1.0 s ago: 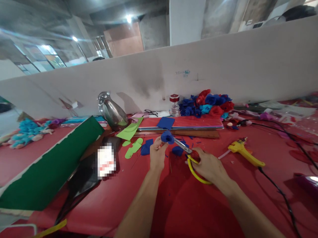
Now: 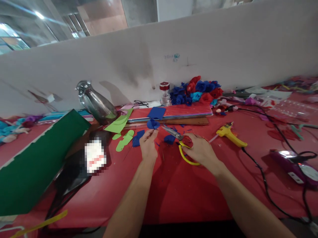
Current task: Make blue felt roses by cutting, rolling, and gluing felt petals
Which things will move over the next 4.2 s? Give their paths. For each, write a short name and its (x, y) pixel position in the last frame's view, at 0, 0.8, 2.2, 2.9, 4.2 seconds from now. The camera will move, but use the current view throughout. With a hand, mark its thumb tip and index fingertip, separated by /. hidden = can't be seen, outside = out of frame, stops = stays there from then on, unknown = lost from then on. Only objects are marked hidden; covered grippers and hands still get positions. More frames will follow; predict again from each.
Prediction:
left hand: (158, 129)/(155, 130) (165, 131)/(163, 132) (162, 130)/(160, 130) (161, 130)/(158, 130) (161, 130)/(159, 133)
right hand: (185, 146)/(184, 138) (188, 145)/(190, 140) (188, 146)/(188, 141) (188, 142)/(188, 141) (177, 138)/(175, 138)

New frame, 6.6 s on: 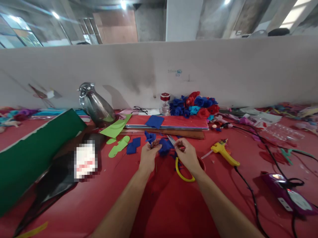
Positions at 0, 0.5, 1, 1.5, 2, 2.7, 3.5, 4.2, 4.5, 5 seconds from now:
blue felt rose: (150, 138) (157, 140) (158, 139) (154, 140) (158, 140) (152, 138) (150, 139) (162, 143) (164, 149) (164, 149)
yellow hot glue gun: (223, 150) (223, 150) (223, 150) (223, 150) (223, 150) (223, 150) (221, 149) (240, 157) (204, 174) (185, 173)
blue felt petal: (164, 145) (168, 144) (168, 144) (165, 145) (168, 144) (165, 145) (164, 147) (169, 155) (169, 162) (166, 162)
left hand: (163, 145)/(159, 141) (167, 147)/(166, 144) (170, 148)/(167, 145) (168, 144)/(163, 148) (169, 146)/(167, 145) (164, 143)/(161, 143) (162, 141)/(157, 144) (168, 152)/(166, 150) (166, 159)/(165, 157) (166, 160)/(163, 159)
right hand: (175, 146)/(176, 147) (170, 148)/(168, 149) (170, 147)/(169, 148) (170, 146)/(170, 150) (169, 147)/(168, 145) (171, 144)/(170, 147) (222, 155)/(220, 149) (234, 165)/(234, 161) (200, 176)/(207, 189) (183, 177)/(184, 187)

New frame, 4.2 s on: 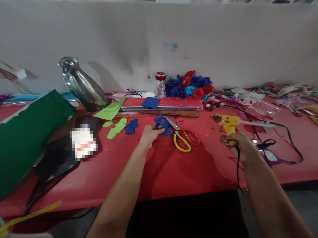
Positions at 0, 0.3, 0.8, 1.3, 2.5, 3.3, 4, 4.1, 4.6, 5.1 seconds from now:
blue felt rose: (159, 122) (161, 127) (161, 128) (161, 128) (161, 128) (161, 128) (161, 128) (160, 128) (149, 115) (151, 115)
yellow hot glue gun: (230, 126) (200, 140) (182, 142) (180, 141) (177, 152) (179, 142) (183, 143) (183, 142) (208, 123) (212, 123)
blue felt petal: (166, 131) (167, 138) (164, 139) (164, 138) (165, 138) (164, 138) (165, 138) (164, 138) (161, 126) (161, 126)
left hand: (166, 130)/(163, 128) (164, 136)/(163, 135) (163, 138)/(161, 137) (163, 139)/(161, 138) (162, 139)/(160, 138) (162, 138)/(161, 138) (162, 138)/(160, 138) (161, 138)/(159, 138) (158, 122)/(156, 120) (158, 122)/(157, 121)
right hand: (223, 135)/(224, 132) (196, 144)/(201, 154) (180, 147)/(181, 156) (177, 147)/(182, 154) (177, 159)/(180, 157) (175, 148)/(180, 154) (179, 147)/(181, 153) (180, 147)/(181, 153) (208, 126)/(211, 125) (212, 123)/(214, 122)

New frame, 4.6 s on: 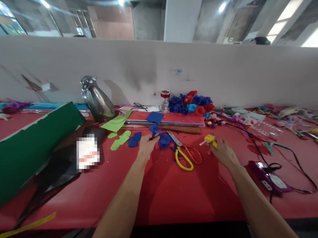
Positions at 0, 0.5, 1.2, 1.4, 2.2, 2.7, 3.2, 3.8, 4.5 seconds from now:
blue felt rose: (154, 129) (156, 130) (160, 130) (163, 131) (167, 136) stops
yellow hot glue gun: (211, 141) (216, 141) (219, 141) stops
blue felt petal: (164, 140) (164, 140) (174, 138) (176, 135) (181, 131) (178, 133) (177, 133) hidden hidden
left hand: (162, 136)/(160, 135) (162, 137)/(161, 135) (162, 134)/(164, 137) (166, 135)/(166, 138) (172, 141)/(169, 140) (173, 141)/(169, 140) (171, 141)/(169, 139) (171, 142)/(170, 139) (167, 142)/(167, 141)
right hand: (211, 143)/(214, 142) (215, 141)/(218, 139) (175, 135)/(174, 140) (177, 132)/(176, 138) (180, 130)/(178, 136) (177, 132)/(174, 139) (177, 132)/(173, 138) (176, 133)/(173, 136) (173, 137)/(172, 137)

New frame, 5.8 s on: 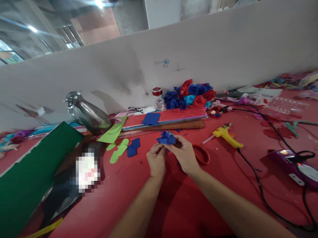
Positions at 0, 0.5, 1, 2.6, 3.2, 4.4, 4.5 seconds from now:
right hand: (165, 144)/(167, 140) (172, 136)/(171, 147) (173, 137)/(172, 144) (166, 148)/(161, 146) (172, 140)/(171, 139) (165, 144)/(164, 141) (165, 144)/(164, 141)

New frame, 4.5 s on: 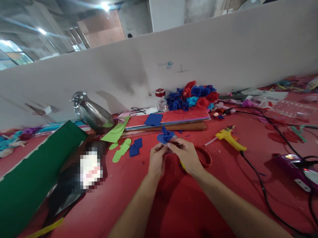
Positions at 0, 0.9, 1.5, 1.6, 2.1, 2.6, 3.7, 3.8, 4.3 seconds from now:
left hand: (171, 145)/(170, 146) (169, 145)/(166, 142) (167, 144)/(165, 141) (167, 143)/(165, 141) (167, 144)/(165, 142) (168, 144)/(167, 140) (159, 140)/(163, 149) (160, 140)/(164, 148) (167, 145)/(164, 137)

